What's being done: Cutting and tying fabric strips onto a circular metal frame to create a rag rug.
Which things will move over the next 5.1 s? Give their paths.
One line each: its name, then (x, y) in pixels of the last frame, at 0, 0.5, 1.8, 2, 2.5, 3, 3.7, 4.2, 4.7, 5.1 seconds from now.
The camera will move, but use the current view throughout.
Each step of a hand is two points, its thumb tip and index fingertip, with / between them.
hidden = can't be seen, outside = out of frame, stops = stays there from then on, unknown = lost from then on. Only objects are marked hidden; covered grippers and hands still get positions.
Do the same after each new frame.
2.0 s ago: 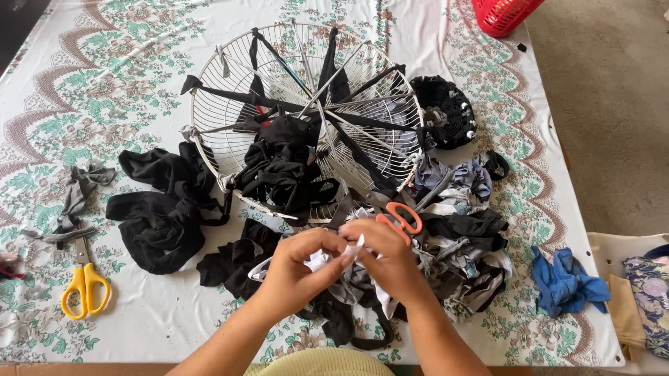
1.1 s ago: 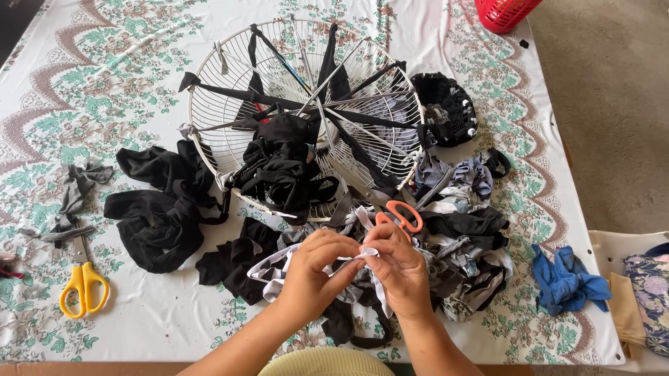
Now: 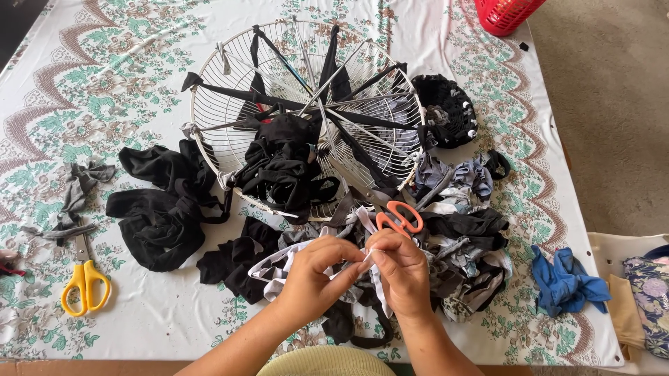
orange-handled scissors: (388, 209) (388, 209) (388, 209) (388, 209) (388, 209) (388, 209) (388, 209) (383, 209) (362, 237) (352, 252)
white fabric strip: (367, 256) (364, 253) (358, 250) (357, 249) (358, 254) (366, 255) (364, 254) (329, 258) (317, 246) (315, 248)
left hand: (364, 270)/(361, 264) (361, 269)/(355, 263) (350, 255)/(350, 247) (354, 257)/(349, 247) (353, 264)/(350, 255) (358, 268)/(360, 257) (361, 268)/(359, 261) (344, 247)/(342, 239) (318, 229)/(323, 224) (310, 230)/(309, 232)
right hand: (375, 257)/(374, 253) (367, 262)/(366, 256) (356, 260)/(362, 252) (363, 263)/(360, 247) (360, 261)/(359, 251) (375, 255)/(372, 251) (369, 265)/(369, 260) (386, 231)/(392, 201) (366, 264)/(360, 237) (356, 286)/(355, 247)

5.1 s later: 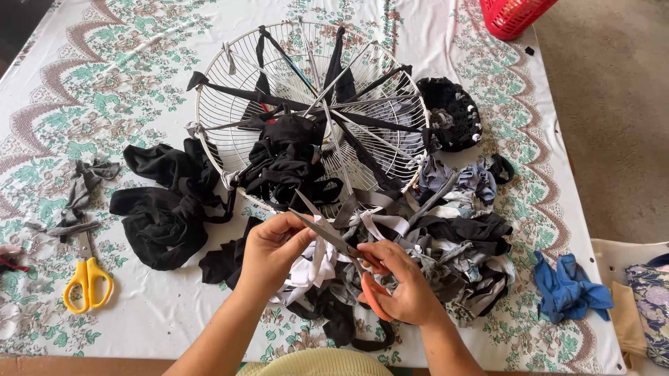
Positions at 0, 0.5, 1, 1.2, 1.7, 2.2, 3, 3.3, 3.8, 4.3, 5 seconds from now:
orange-handled scissors: (355, 256) (354, 257) (353, 258) (354, 258) (352, 258) (352, 261) (398, 187) (391, 178) stops
white fabric strip: (318, 251) (317, 253) (317, 255) (318, 255) (317, 256) (316, 262) (320, 259) (305, 256) (312, 258) (303, 227) (311, 255)
left hand: (314, 233)/(312, 234) (316, 235)/(312, 237) (316, 239)/(313, 239) (317, 240)/(315, 238) (317, 240)/(317, 239) (319, 247)/(321, 239) (328, 236)/(328, 232) (299, 220)/(299, 208) (297, 220)/(307, 214) (253, 207)/(260, 196) (284, 258)/(292, 238)
right hand: (358, 290)/(358, 251) (351, 293)/(354, 252) (346, 293)/(352, 250) (348, 290)/(353, 251) (345, 295)/(352, 252) (343, 296)/(351, 252) (405, 192)/(404, 184) (383, 229)/(386, 226) (479, 184)/(461, 182) (381, 235)/(376, 227) (363, 246)/(361, 241)

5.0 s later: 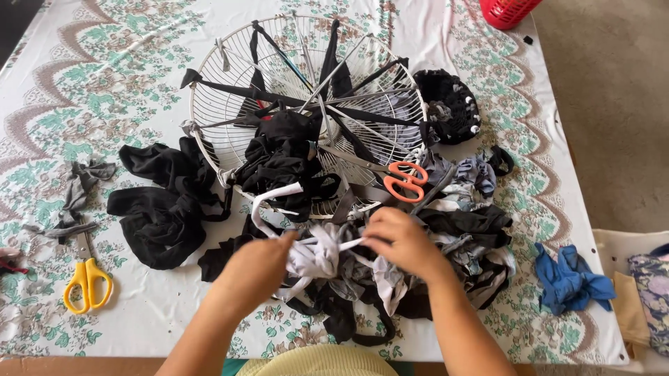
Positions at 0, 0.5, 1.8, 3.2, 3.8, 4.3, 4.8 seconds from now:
white fabric strip: (311, 251) (345, 248) (299, 229) (276, 217) (270, 224) (285, 219) (362, 203)
left hand: (285, 254)/(293, 234) (324, 256)/(338, 199) (17, 182)/(41, 196) (64, 222)/(54, 200) (255, 239)/(255, 227) (267, 210)/(265, 197) (356, 215)/(359, 208)
right hand: (364, 241)/(362, 236) (431, 204)/(426, 197) (425, 222)/(426, 194) (418, 232)/(412, 225) (324, 249)/(313, 213) (289, 268)/(301, 265) (364, 198)/(358, 192)

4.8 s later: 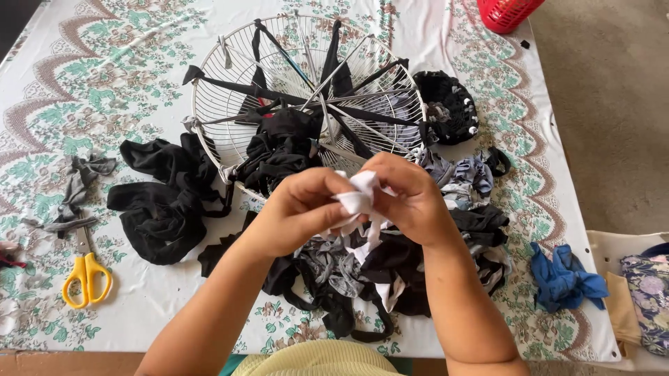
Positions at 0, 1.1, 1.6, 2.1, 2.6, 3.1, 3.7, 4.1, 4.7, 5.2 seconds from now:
white fabric strip: (358, 198) (242, 158) (275, 193) (295, 220) (296, 260) (271, 233) stops
white fabric strip: hidden hidden (335, 209) (334, 220) (413, 161) (319, 197) (310, 200) (357, 221) (371, 238) (367, 237)
left hand: (351, 211)/(355, 204) (157, 127)/(160, 119) (252, 215)/(249, 207) (276, 222)/(278, 218) (287, 258)/(309, 230) (290, 214)/(295, 203) (221, 196)/(226, 171) (305, 249)/(322, 215) (350, 229)/(363, 228) (365, 244)/(360, 240)
right hand: (360, 193)/(353, 188) (354, 282)/(359, 277) (347, 215)/(335, 202) (338, 228)/(329, 214) (459, 145)/(449, 139) (369, 218)/(368, 201) (410, 222)/(394, 189) (402, 231)/(397, 198) (386, 241)/(381, 222) (377, 244)/(377, 238)

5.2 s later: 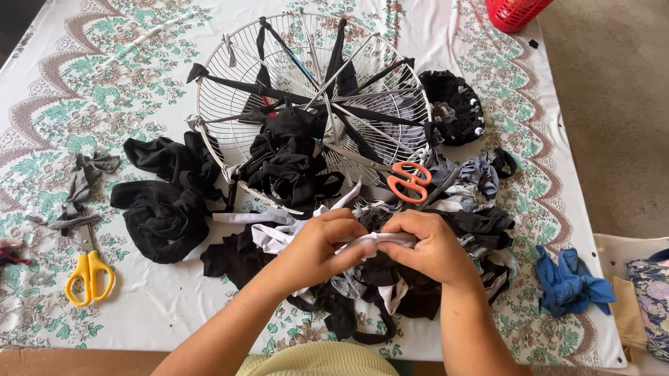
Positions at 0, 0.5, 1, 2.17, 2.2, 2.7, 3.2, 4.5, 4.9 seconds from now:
orange-handled scissors: (392, 171) (392, 171) (392, 171) (392, 171) (392, 171) (392, 171) (392, 174) (378, 237) (378, 240)
white fabric strip: (371, 241) (360, 244) (364, 260) (371, 252) (371, 252) (364, 258) (351, 240) (327, 230) (328, 230)
left hand: (369, 249)/(365, 245) (360, 242)/(360, 234) (356, 259)/(364, 245) (362, 250)/(360, 256) (360, 250)/(359, 257) (365, 257)/(361, 253) (352, 239)/(348, 238) (331, 214)/(330, 217) (329, 216)/(325, 218)
right hand: (382, 249)/(381, 242) (366, 268)/(364, 262) (371, 270)/(365, 254) (382, 243)/(378, 242) (382, 244)/(378, 243) (371, 254)/(367, 251) (403, 196)/(397, 169) (375, 271)/(375, 224) (376, 272)/(376, 231)

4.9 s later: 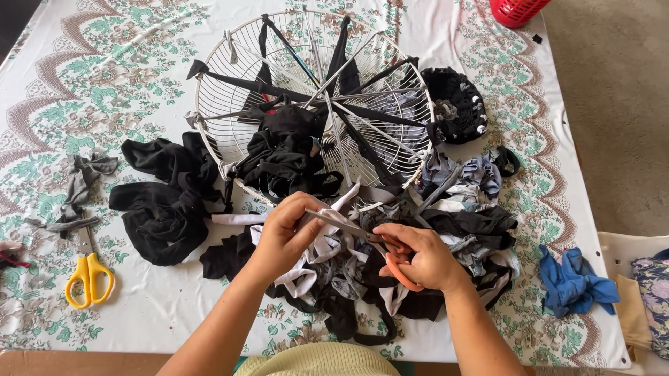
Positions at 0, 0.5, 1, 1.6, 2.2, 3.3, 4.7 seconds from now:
orange-handled scissors: (378, 241) (378, 244) (387, 197) stops
white fabric strip: (327, 232) (324, 234) (344, 244) (347, 242) (358, 251) stops
left hand: (329, 217)/(325, 220) (324, 220)/(322, 223) (348, 244)/(343, 242) (340, 232)/(342, 228) (353, 245)/(354, 240) (354, 244)/(359, 237) (350, 236)/(350, 235)
right hand: (377, 273)/(377, 232) (376, 273)/(377, 238) (405, 213)/(406, 191) (382, 266)/(384, 264) (362, 255)/(367, 248) (361, 244)/(358, 231) (355, 242)/(360, 239)

